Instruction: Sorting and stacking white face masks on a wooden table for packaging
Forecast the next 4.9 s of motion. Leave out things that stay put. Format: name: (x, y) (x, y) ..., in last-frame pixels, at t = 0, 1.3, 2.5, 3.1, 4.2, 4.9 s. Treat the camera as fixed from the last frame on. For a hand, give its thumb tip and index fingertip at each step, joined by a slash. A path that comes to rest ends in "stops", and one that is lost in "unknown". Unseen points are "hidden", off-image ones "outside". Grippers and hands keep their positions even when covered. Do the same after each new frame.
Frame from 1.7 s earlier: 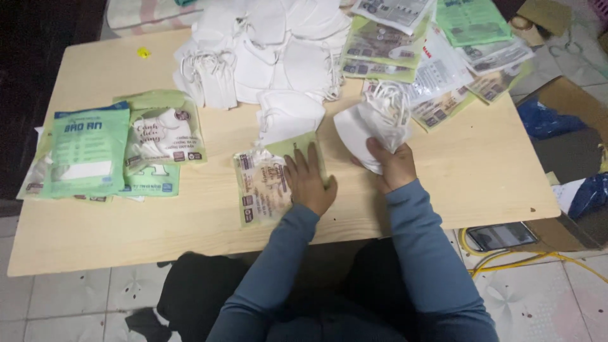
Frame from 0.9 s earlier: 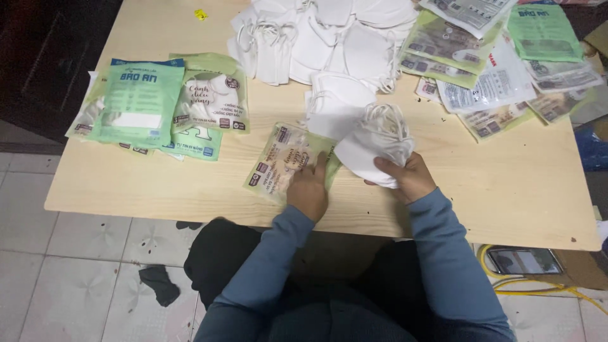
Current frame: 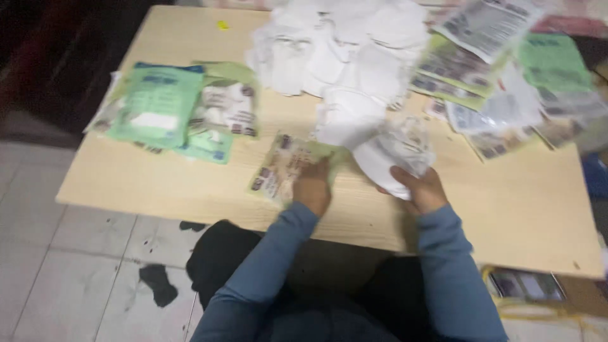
light green mask pouch with clear window: (290, 169) (278, 176) (275, 190) (297, 202) (167, 104) (165, 107)
bundle of white face masks: (391, 157) (339, 172) (324, 184) (285, 209) hidden hidden
left hand: (322, 180)/(325, 158) (327, 181)/(325, 170) (302, 181)/(307, 173) (337, 221)/(344, 212) (153, 122)/(160, 135) (281, 138)/(285, 131)
right hand: (385, 166)/(396, 153) (339, 188)/(339, 172) (317, 198)/(321, 178) (302, 197)/(298, 181) (350, 173)/(349, 164) (363, 140)/(388, 124)

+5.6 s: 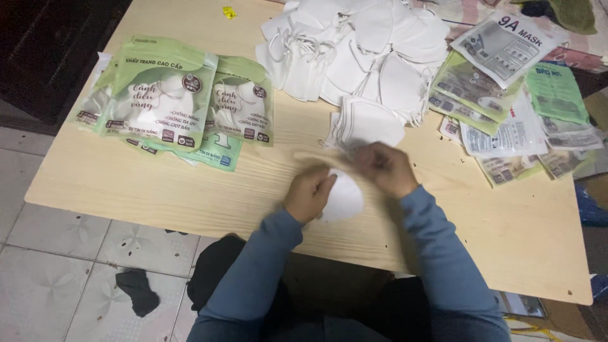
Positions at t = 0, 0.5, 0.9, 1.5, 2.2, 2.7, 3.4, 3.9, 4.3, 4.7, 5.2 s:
stack of white face masks: (342, 197) (333, 178) (324, 164) (337, 186) (353, 201) (335, 188) (346, 195) (342, 198) (342, 202) (329, 184) (332, 186)
small pile of white face masks: (367, 125) (367, 125) (367, 125) (367, 125) (367, 125) (367, 125) (367, 125) (367, 125) (367, 125) (367, 125) (354, 131)
left hand: (333, 177)/(329, 191) (314, 160)/(321, 170) (315, 153)/(319, 147) (327, 168)/(337, 170) (341, 178)/(350, 182) (320, 170)/(315, 174) (329, 172)/(333, 177) (322, 176)/(328, 178) (323, 180)/(327, 179) (302, 166)/(309, 164) (302, 167)/(308, 167)
right hand: (353, 165)/(360, 156) (376, 134)/(387, 120) (402, 164)/(414, 159) (376, 194)/(377, 188) (357, 193)/(361, 193) (386, 155)/(398, 139) (363, 179)/(363, 177) (357, 183)/(357, 175) (355, 184)/(356, 176) (379, 153)/(379, 147) (363, 134)/(369, 112)

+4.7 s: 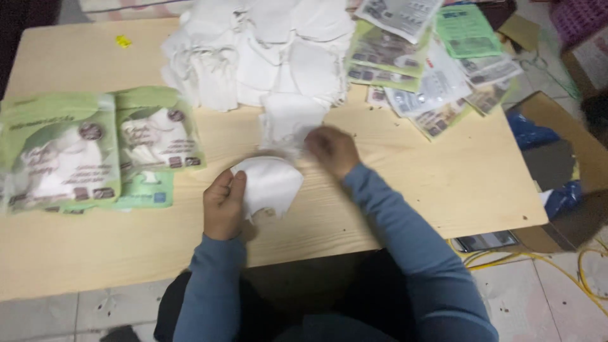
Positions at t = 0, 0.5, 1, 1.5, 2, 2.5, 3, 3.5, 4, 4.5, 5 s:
stack of white face masks: (269, 185) (274, 185) (285, 190) (293, 192) (299, 197) (295, 194) (293, 196) (292, 194) (288, 196) (299, 199) (292, 193)
small pile of white face masks: (290, 122) (284, 124) (340, 162) (341, 166) (338, 159) stops
left hand: (236, 176)/(242, 171) (239, 176)/(245, 174) (254, 176)/(261, 173) (265, 180)/(273, 177) (274, 178)/(284, 176) (269, 180)/(275, 178) (272, 180)/(278, 177) (268, 179)/(274, 175) (269, 181)/(275, 179) (279, 182)/(285, 178) (268, 178)/(273, 170)
right hand: (308, 140)/(309, 134) (293, 124)/(292, 101) (342, 161)/(342, 133) (347, 146)/(349, 139) (304, 177)/(310, 175) (331, 150)/(333, 137) (337, 158)/(349, 132) (340, 150)/(344, 139) (313, 173)/(318, 164) (299, 183)/(304, 176) (339, 163)/(345, 135)

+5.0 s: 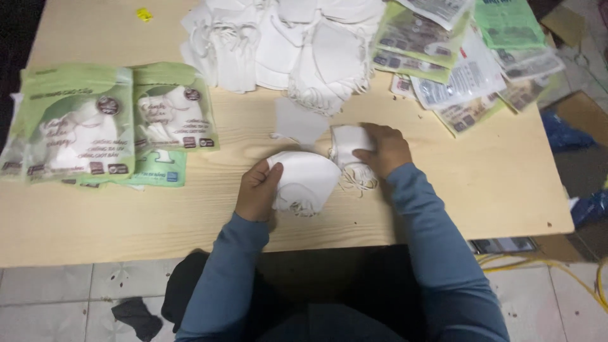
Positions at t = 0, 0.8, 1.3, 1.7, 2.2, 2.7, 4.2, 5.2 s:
right hand: (355, 153)/(363, 124) (353, 131)/(357, 125) (311, 166)/(311, 160) (353, 154)/(362, 128) (358, 136)/(363, 126) (324, 159)/(327, 148) (360, 137)/(372, 126) (346, 146)/(350, 139)

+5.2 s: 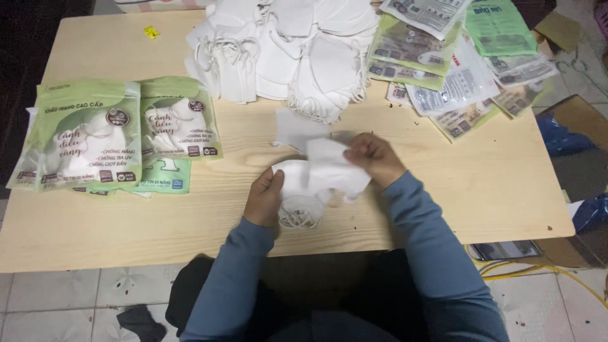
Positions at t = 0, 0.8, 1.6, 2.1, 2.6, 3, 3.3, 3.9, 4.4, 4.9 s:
stack of white face masks: (299, 192) (305, 194) (306, 193) (307, 194) (247, 163) (271, 174) (306, 190) (295, 195) stops
single white face mask: (299, 128) (299, 128) (299, 128) (299, 128) (301, 130) (363, 163) (368, 163) (343, 186) hidden hidden
left hand: (277, 173)/(285, 167) (281, 174)/(286, 165) (283, 172)/(290, 168) (282, 168)/(294, 165) (213, 156)/(215, 150) (240, 161)/(243, 153) (284, 171)/(287, 164) (292, 175)/(295, 170) (283, 174)/(284, 183) (288, 178)/(284, 185)
right hand: (347, 153)/(350, 147) (355, 156)/(365, 139) (357, 150)/(364, 144) (311, 183)/(315, 163) (294, 164)/(301, 146) (360, 160)/(371, 156) (366, 158)/(377, 136) (331, 182)/(334, 165) (324, 103)/(325, 90) (348, 74)/(348, 58)

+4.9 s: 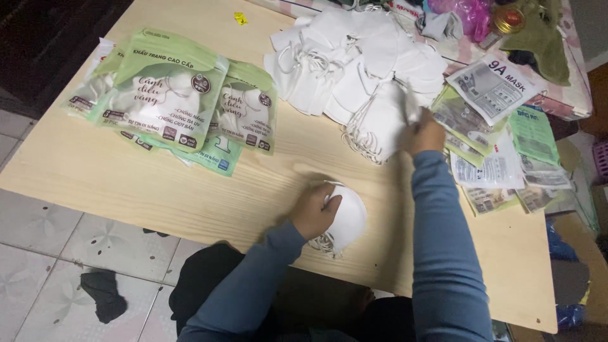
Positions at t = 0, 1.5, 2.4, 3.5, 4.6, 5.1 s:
stack of white face masks: (342, 218) (346, 213) (357, 216) (343, 213) (347, 206) (345, 214)
small bunch of white face masks: (399, 106) (421, 189) stops
left hand: (340, 196)/(332, 201) (334, 184)/(343, 180) (341, 187)/(348, 186) (327, 185)/(336, 185) (326, 167)/(330, 175) (331, 181)/(336, 182)
right hand: (414, 124)/(417, 110) (411, 211)/(416, 201) (396, 190)/(399, 184) (414, 200)/(417, 192) (390, 200)/(394, 177) (393, 201)/(404, 191)

